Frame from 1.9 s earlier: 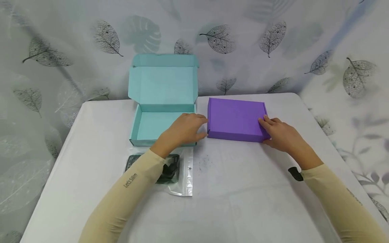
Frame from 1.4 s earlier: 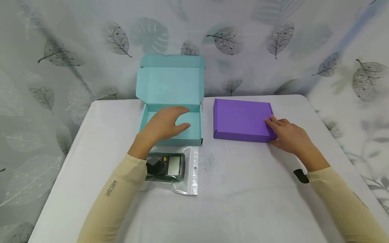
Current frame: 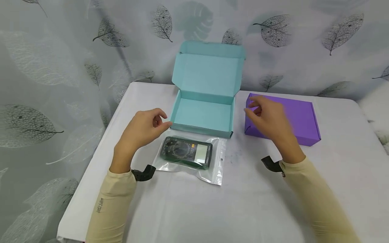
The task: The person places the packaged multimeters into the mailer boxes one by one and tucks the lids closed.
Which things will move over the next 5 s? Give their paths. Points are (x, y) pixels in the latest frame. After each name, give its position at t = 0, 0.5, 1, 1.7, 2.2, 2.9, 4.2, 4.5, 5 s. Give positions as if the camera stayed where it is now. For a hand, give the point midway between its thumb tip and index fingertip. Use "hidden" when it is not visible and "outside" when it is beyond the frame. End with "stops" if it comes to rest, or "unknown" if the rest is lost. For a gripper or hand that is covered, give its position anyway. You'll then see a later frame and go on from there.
multimeter in clear plastic bag: (187, 153) (186, 152) (187, 151) (186, 150) (183, 134) (189, 108) (199, 110) (200, 110) (202, 112)
left hand: (170, 124) (169, 143) (172, 145) (175, 139) (168, 123) (174, 102) (188, 102) stops
right hand: (249, 105) (235, 108) (236, 110) (236, 112) (235, 112) (236, 115) stops

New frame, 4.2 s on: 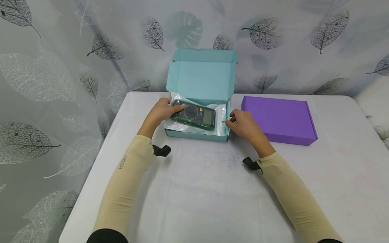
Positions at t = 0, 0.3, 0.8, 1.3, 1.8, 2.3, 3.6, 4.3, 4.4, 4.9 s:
multimeter in clear plastic bag: (193, 115) (194, 115) (196, 117) (200, 118) (202, 118) (201, 118) (190, 117) stops
left hand: (181, 108) (182, 109) (184, 107) (189, 119) (193, 119) (190, 115) (170, 93) (171, 93) (172, 94) (173, 98)
right hand: (229, 120) (229, 119) (229, 120) (229, 119) (229, 119) (230, 119) (235, 94) (236, 92) (235, 92) (232, 93)

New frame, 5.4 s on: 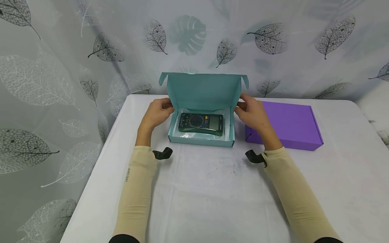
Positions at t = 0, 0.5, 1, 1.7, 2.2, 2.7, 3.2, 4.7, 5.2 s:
teal mailer box: (203, 109) (202, 111) (202, 111) (201, 112) (201, 120) (201, 123) (202, 124) stops
left hand: (176, 104) (174, 106) (176, 106) (172, 103) (174, 104) (175, 109) (176, 112) (181, 119) (180, 124)
right hand: (236, 100) (236, 104) (235, 105) (235, 110) (239, 112) (235, 113) (234, 115) (228, 129) (231, 136)

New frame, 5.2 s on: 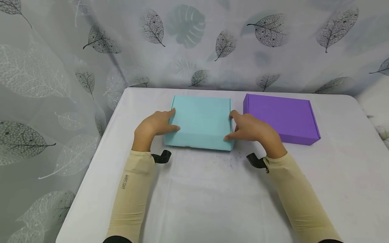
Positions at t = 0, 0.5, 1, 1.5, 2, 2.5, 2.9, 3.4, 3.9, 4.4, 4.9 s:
left hand: (178, 119) (175, 124) stops

